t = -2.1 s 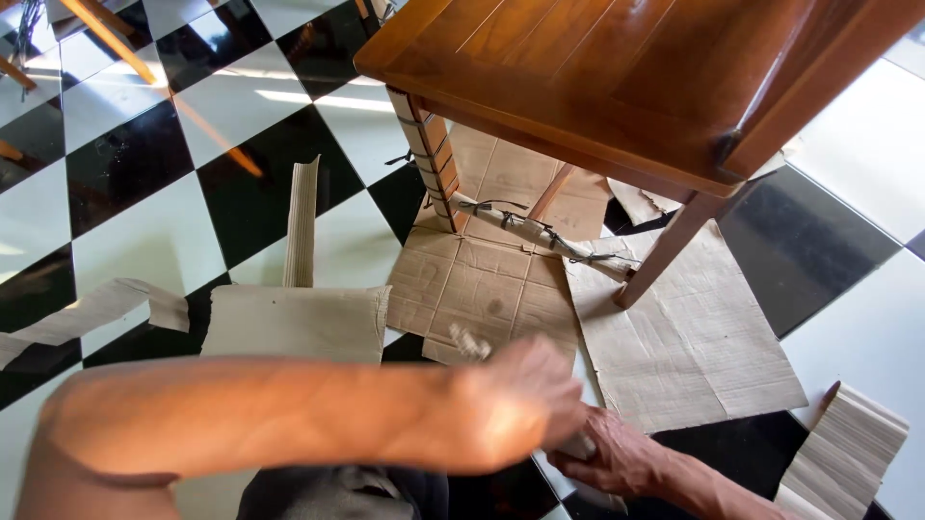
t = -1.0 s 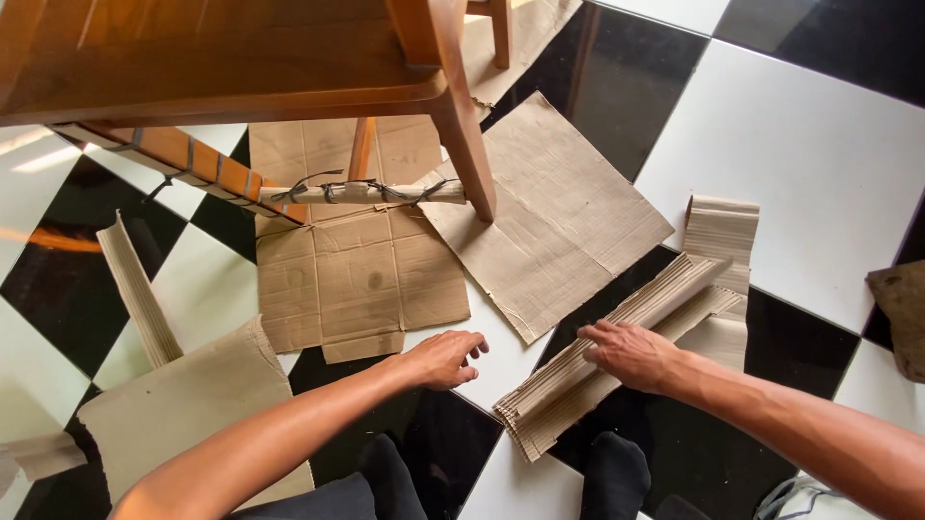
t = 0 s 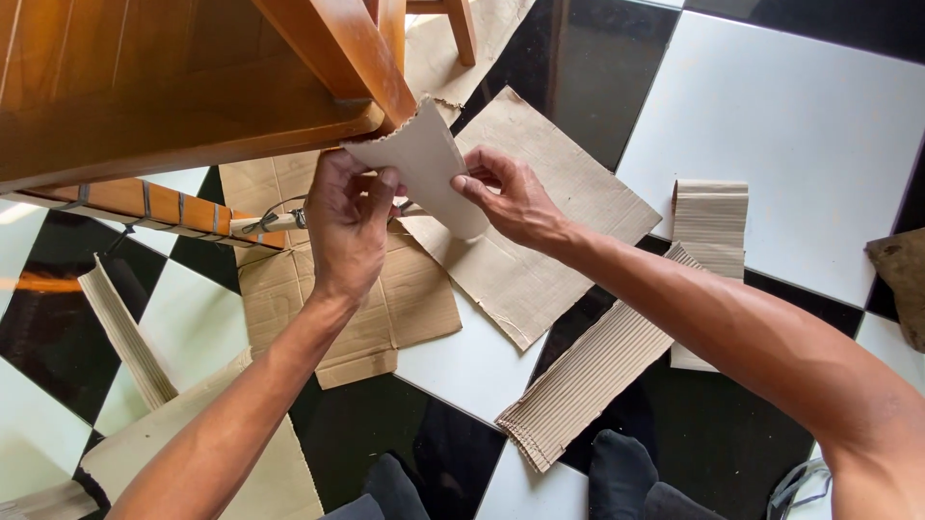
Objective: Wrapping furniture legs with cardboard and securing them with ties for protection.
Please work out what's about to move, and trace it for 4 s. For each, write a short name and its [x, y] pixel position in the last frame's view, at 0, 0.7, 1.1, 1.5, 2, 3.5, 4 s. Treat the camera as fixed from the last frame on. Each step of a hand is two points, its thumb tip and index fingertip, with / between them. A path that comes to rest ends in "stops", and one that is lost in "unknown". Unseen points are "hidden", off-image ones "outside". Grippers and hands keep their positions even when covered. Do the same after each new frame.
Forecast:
corrugated cardboard strip: [431, 170] [421, 132] [419, 127] [427, 130] [444, 131] [436, 131] [455, 133]
left hand: [394, 175]/[381, 164] [428, 161]/[394, 141] [448, 159]/[406, 112] [450, 161]/[414, 121] [445, 159]/[417, 152] [461, 132]/[432, 96] [490, 159]/[413, 86]
right hand: [452, 183]/[451, 178] [423, 174]/[444, 110] [418, 172]/[431, 111] [427, 174]/[438, 124] [444, 185]/[443, 127] [435, 155]/[442, 107] [450, 136]/[442, 103]

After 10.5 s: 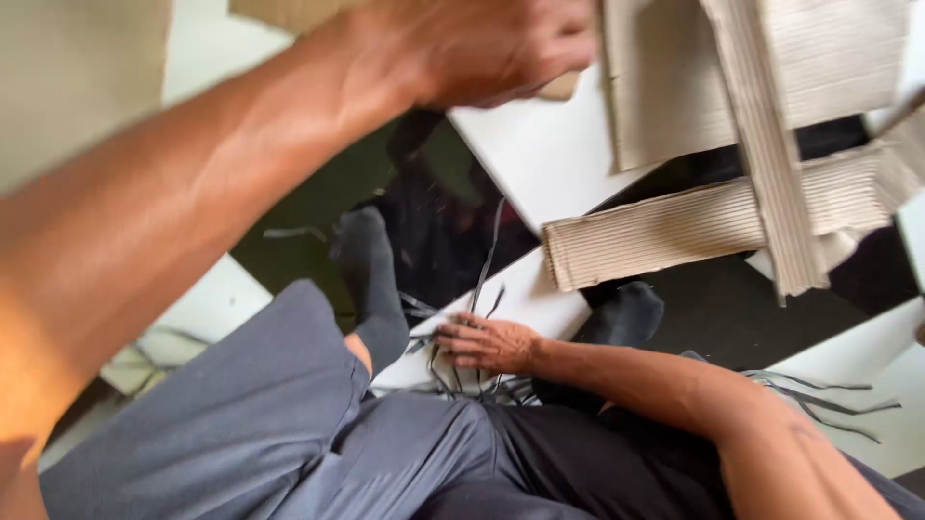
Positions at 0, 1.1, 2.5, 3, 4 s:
corrugated cardboard strip: [763, 152] [763, 152] [763, 152] [839, 110] outside
bunch of black ties: [462, 335] [464, 70] [538, 1] [549, 28] [793, 198]
left hand: [538, 44]/[520, 61] [394, 16]/[389, 25] [508, 78]/[484, 77] outside unknown
right hand: [475, 364]/[446, 360] [523, 69]/[535, 65] [666, 12]/[679, 2] [869, 23]/[884, 9] outside

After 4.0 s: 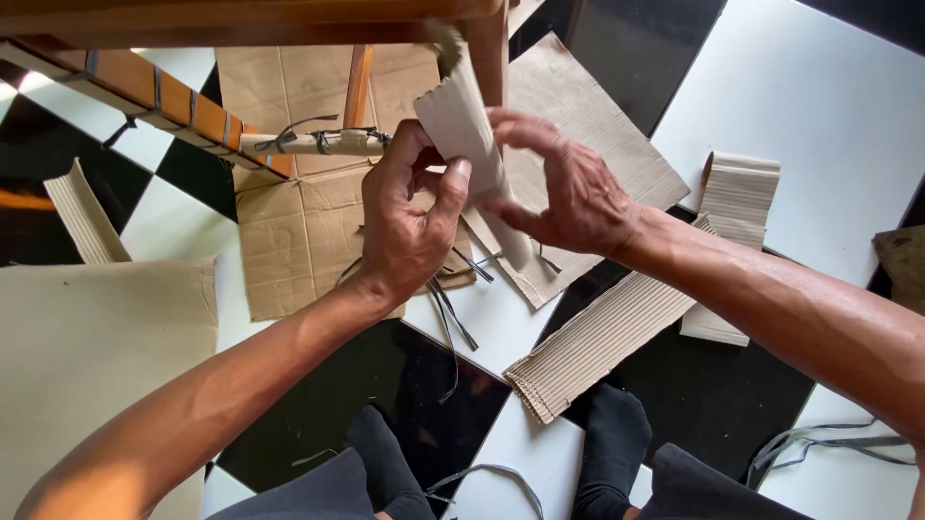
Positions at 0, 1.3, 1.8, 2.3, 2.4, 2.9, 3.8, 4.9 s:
corrugated cardboard strip: [474, 152] [498, 92] [494, 101] [491, 95] [490, 95] [492, 97] [496, 107] [492, 98]
left hand: [467, 169]/[463, 143] [486, 103]/[470, 91] [495, 119]/[471, 88] [502, 107]/[469, 78] [503, 106]/[469, 75] [493, 102]/[465, 71] [510, 125]/[485, 64] [494, 123]/[479, 64]
right hand: [484, 199]/[506, 135] [502, 110]/[521, 52] [506, 122]/[504, 61] [502, 111]/[511, 61] [501, 108]/[516, 68] [498, 96]/[509, 39] [509, 92]/[502, 62] [495, 104]/[518, 79]

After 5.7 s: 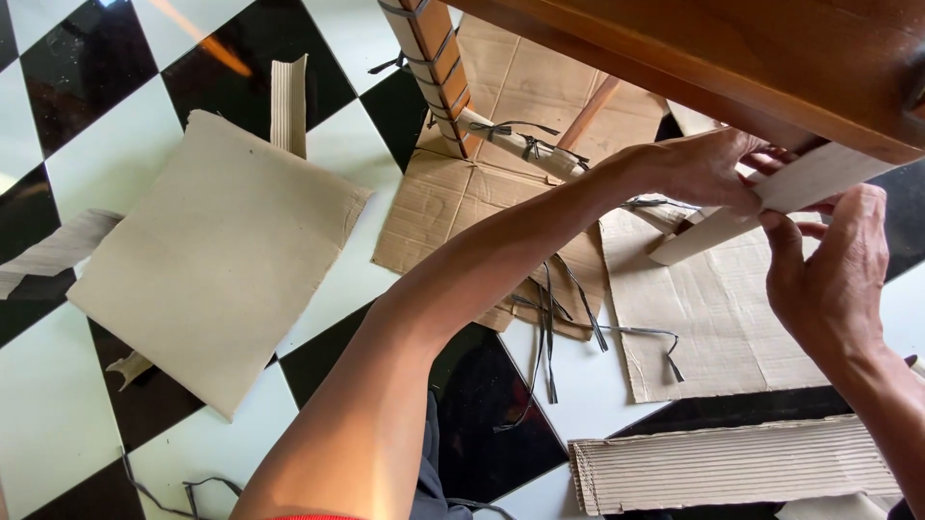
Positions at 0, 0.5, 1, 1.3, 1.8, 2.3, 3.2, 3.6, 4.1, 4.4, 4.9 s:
corrugated cardboard strip: [773, 199] [775, 196] [771, 199] [775, 200] [773, 202] [764, 204] [765, 200] [767, 202] [771, 196] [777, 187] [772, 180]
single black tie: hidden hidden hidden hidden hidden hidden [584, 310] [592, 308] [629, 254] [657, 212] [723, 116]
left hand: [762, 225]/[799, 164] [758, 215]/[799, 169] [768, 232]/[799, 169] [777, 231]/[796, 169] [775, 223]/[793, 175] [775, 221]/[789, 166] [783, 218]/[792, 169] [785, 223]/[798, 172] [782, 213]/[799, 156] [787, 206]/[800, 147] [783, 200]/[793, 146]
right hand: [764, 207]/[814, 185] [736, 225]/[773, 216] [735, 222]/[769, 219] [738, 224]/[770, 219] [732, 236]/[755, 241] [562, 347]/[576, 316] [585, 328]/[600, 320] [599, 320]/[601, 321] [857, 232]/[843, 231] [872, 168]/[867, 166] [837, 153]/[822, 163]

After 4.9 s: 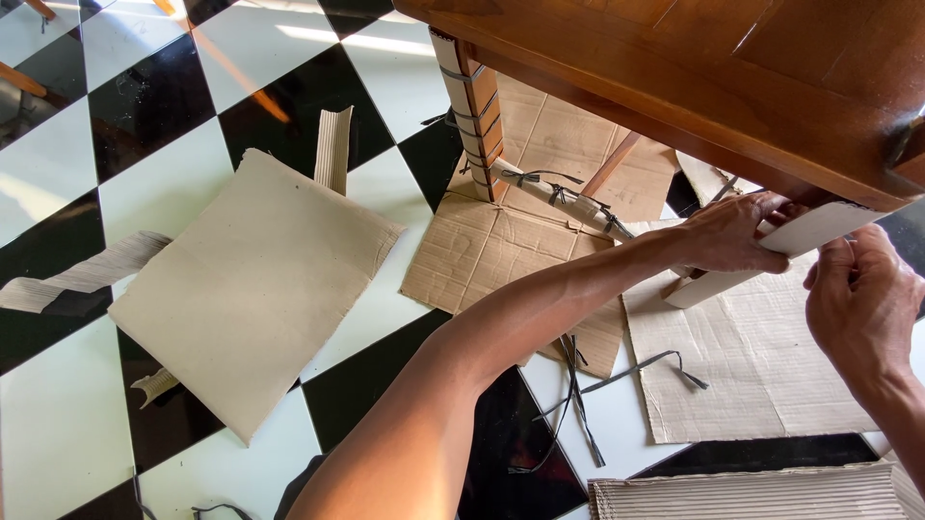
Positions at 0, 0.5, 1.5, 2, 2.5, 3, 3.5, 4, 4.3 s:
corrugated cardboard strip: [773, 250] [745, 245] [767, 244] [799, 238] [798, 238] [806, 240] [842, 248] stops
single black tie: [727, 189] [788, 246] [766, 234] [723, 202] [749, 213] [747, 222] [758, 227] [808, 262] [800, 262]
left hand: [783, 270]/[793, 219] [746, 275]/[758, 222] [736, 250]/[725, 204] [763, 222]/[719, 221] [753, 209]/[708, 229] [731, 231]/[719, 244] [795, 288]/[771, 288] [776, 244]/[785, 210] [758, 231]/[755, 226]
right hand: [834, 233]/[820, 240] [775, 255]/[779, 216] [763, 244]/[775, 254] [781, 229]/[791, 248] [771, 241]/[769, 253] [765, 237]/[761, 234] [758, 237]/[753, 222] [786, 233]/[766, 224] [786, 235]/[771, 229]

